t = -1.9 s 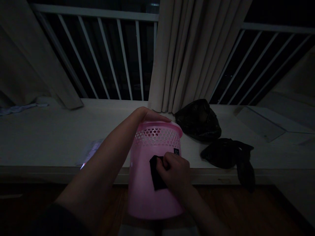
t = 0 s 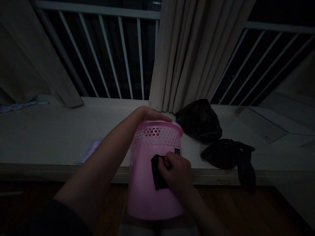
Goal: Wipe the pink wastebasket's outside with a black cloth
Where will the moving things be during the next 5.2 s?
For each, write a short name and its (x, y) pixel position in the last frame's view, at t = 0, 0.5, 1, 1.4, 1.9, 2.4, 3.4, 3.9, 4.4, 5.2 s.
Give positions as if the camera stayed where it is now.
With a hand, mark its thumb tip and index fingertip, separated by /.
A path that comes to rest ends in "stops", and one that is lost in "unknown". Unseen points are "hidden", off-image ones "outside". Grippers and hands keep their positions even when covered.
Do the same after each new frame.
black cloth: (158, 173) (158, 172) (167, 171) (163, 168) (159, 170) (162, 169) (160, 173) (162, 169) (166, 167) (168, 168)
right hand: (162, 157)/(167, 168) (163, 156)/(168, 166) (167, 159)/(173, 170) (165, 155)/(171, 166) (162, 154)/(167, 163) (164, 154)/(169, 164) (164, 155)/(169, 166) (164, 154)/(171, 165) (168, 152)/(175, 161) (169, 154)/(176, 163)

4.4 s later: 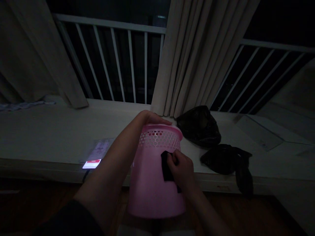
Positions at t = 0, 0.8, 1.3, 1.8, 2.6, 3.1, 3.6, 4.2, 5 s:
black cloth: (167, 168) (169, 168) (168, 168) (162, 172) (162, 167) (159, 171) (150, 176) (156, 170) (157, 170)
left hand: (174, 125)/(165, 137) (176, 126)/(167, 136) (175, 125)/(167, 137) (174, 124)/(166, 137) (174, 124)/(166, 137) (174, 124)/(165, 137) (173, 125)/(165, 137) (175, 120)/(164, 121) (170, 119)/(165, 122)
right hand: (170, 153)/(176, 162) (171, 155)/(178, 165) (170, 155)/(177, 164) (165, 155)/(171, 165) (165, 153)/(171, 162) (163, 155)/(168, 165) (151, 162)/(155, 168) (158, 156)/(162, 162) (160, 156)/(164, 164)

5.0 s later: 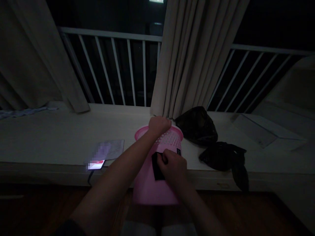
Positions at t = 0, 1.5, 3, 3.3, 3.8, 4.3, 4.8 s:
black cloth: (157, 167) (163, 156) (173, 167) (166, 167) (158, 168) (167, 166) (172, 164)
right hand: (160, 154)/(163, 161) (164, 155)/(159, 149) (177, 156)/(179, 153) (169, 160)/(171, 166) (163, 160)/(164, 164) (171, 160)/(173, 156) (179, 156)/(180, 156)

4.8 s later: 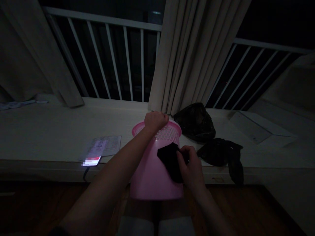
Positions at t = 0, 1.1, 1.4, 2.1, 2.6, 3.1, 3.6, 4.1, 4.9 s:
black cloth: (171, 161) (171, 160) (172, 162) (172, 165) (170, 154) (170, 164) (167, 167) (162, 168) (164, 156)
right hand: (178, 152)/(179, 152) (177, 154)/(180, 152) (176, 153)/(180, 149) (180, 153)/(183, 153) (182, 152)/(182, 147) (176, 154)/(176, 152) (166, 149)/(170, 155) (161, 148)/(164, 153) (157, 150)/(164, 153)

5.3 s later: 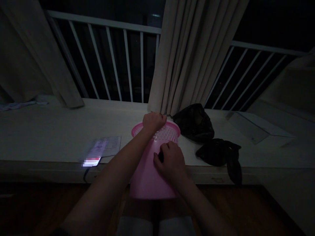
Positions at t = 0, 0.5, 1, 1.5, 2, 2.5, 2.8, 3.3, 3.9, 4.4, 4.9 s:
black cloth: (161, 156) (162, 157) (165, 151) (164, 152) (164, 155) (164, 157) (162, 160) (162, 163) (164, 161) (165, 163) (164, 164)
right hand: (157, 153)/(160, 152) (167, 153)/(161, 147) (164, 151)/(162, 152) (161, 148)/(163, 149) (162, 151)/(161, 152) (162, 155)/(159, 147) (161, 159)/(156, 149) (158, 162)/(154, 152) (161, 163)/(156, 152) (161, 165)/(160, 151) (160, 167)/(155, 154)

